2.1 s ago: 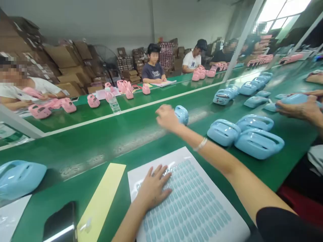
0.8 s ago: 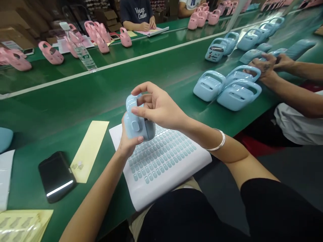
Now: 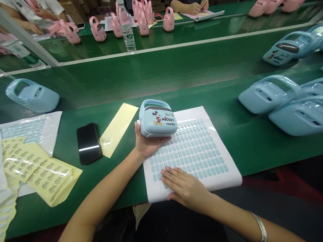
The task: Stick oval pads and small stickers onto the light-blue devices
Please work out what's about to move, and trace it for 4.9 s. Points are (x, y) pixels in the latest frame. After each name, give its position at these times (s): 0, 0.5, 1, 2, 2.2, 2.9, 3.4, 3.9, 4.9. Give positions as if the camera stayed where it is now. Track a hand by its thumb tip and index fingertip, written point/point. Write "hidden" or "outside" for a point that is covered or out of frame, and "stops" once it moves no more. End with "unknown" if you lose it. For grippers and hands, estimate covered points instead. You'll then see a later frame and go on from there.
light-blue Mickey device: (157, 120) (156, 121) (143, 126) (145, 136) (145, 138) (146, 115) (157, 125) (165, 129) (166, 127)
light-blue oval pad: hidden hidden (187, 147) (175, 134) (173, 134) hidden hidden hidden hidden
light-blue oval pad: hidden hidden hidden hidden hidden hidden hidden (172, 138) (169, 131)
right hand: (166, 195)/(162, 180) (168, 193)/(163, 190) (194, 155)/(191, 154) (176, 139)/(176, 139) (174, 136)/(174, 137) (167, 152)/(165, 142) (169, 197)/(164, 193) (176, 144)/(172, 144) (175, 147)/(169, 135)

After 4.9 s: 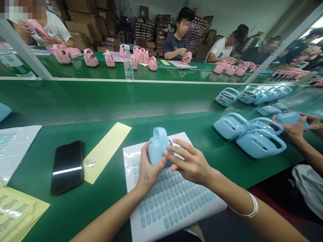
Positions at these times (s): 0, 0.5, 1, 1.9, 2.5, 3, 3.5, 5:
light-blue Mickey device: (160, 148) (115, 137) (51, 139) (45, 142) (49, 144) (55, 143) (64, 144) (55, 144)
small printed sticker: hidden hidden hidden (95, 166) (95, 173) (81, 148) (63, 142) (51, 146)
left hand: (165, 157)/(151, 142) (89, 150)/(104, 134) outside/(37, 135) outside/(33, 136) outside/(33, 137) outside/(42, 134) (20, 154)/(52, 134) (2, 158)/(37, 135)
right hand: (171, 167)/(165, 156) (148, 125)/(141, 126) (98, 165)/(97, 163) (99, 162)/(96, 166) (99, 171)/(96, 174) (78, 151)/(84, 149) (62, 143)/(69, 142) (81, 151)/(82, 153)

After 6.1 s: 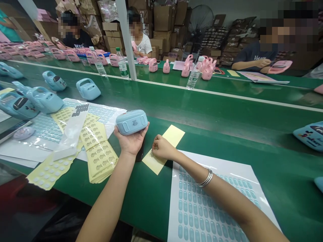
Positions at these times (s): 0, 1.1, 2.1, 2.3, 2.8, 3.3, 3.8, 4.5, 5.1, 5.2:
light-blue Mickey device: (132, 122) (130, 123) (193, 105) (192, 104) (183, 105) stops
light-blue Mickey device: (310, 136) (310, 136) (310, 136) (310, 136) (320, 128) (276, 129) (161, 141) (128, 120) (138, 123) (138, 123)
yellow sticker backing strip: (164, 149) (166, 146) (187, 137) (187, 137) (187, 137) (187, 137) (187, 137) (164, 146) (161, 149) (161, 149)
small printed sticker: hidden hidden hidden hidden hidden hidden hidden (150, 151) (146, 123) (146, 123)
left hand: (116, 123)/(130, 114) (116, 122)/(128, 114) (149, 127)/(154, 122) (165, 134)/(168, 133) unknown
right hand: (154, 150)/(152, 151) (153, 150)/(153, 134) (195, 93)/(196, 93) (197, 101)/(200, 97) (280, 114)/(289, 111) (275, 121)/(275, 120) (165, 110)/(157, 117) (151, 149)/(152, 151) (145, 122)/(148, 123) (145, 122)/(148, 122)

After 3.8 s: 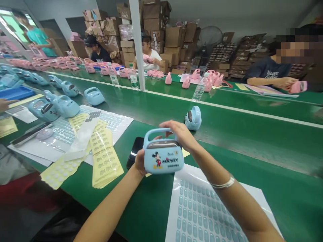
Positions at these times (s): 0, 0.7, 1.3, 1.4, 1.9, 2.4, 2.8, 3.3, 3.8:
light-blue Mickey device: (163, 153) (135, 129) (143, 133) (143, 133) (144, 134) (145, 134) (145, 136) (149, 137) (140, 132)
small printed sticker: hidden (152, 161) (150, 134) (150, 134) (148, 134) (151, 137) (150, 136) (151, 138) (140, 133)
left hand: (144, 150)/(163, 137) (118, 130)/(133, 122) (131, 132)/(143, 125) (131, 132)/(143, 125) (132, 132)/(142, 124) (133, 133)/(144, 124) (134, 134)/(143, 125) (135, 136)/(147, 129) (123, 135)/(141, 128)
right hand: (169, 123)/(161, 129) (154, 159)/(154, 161) (149, 133)/(152, 134) (149, 133)/(152, 134) (151, 131)/(152, 133) (156, 136)/(155, 139) (155, 135)/(154, 137) (154, 144)/(151, 145) (166, 156)/(165, 140)

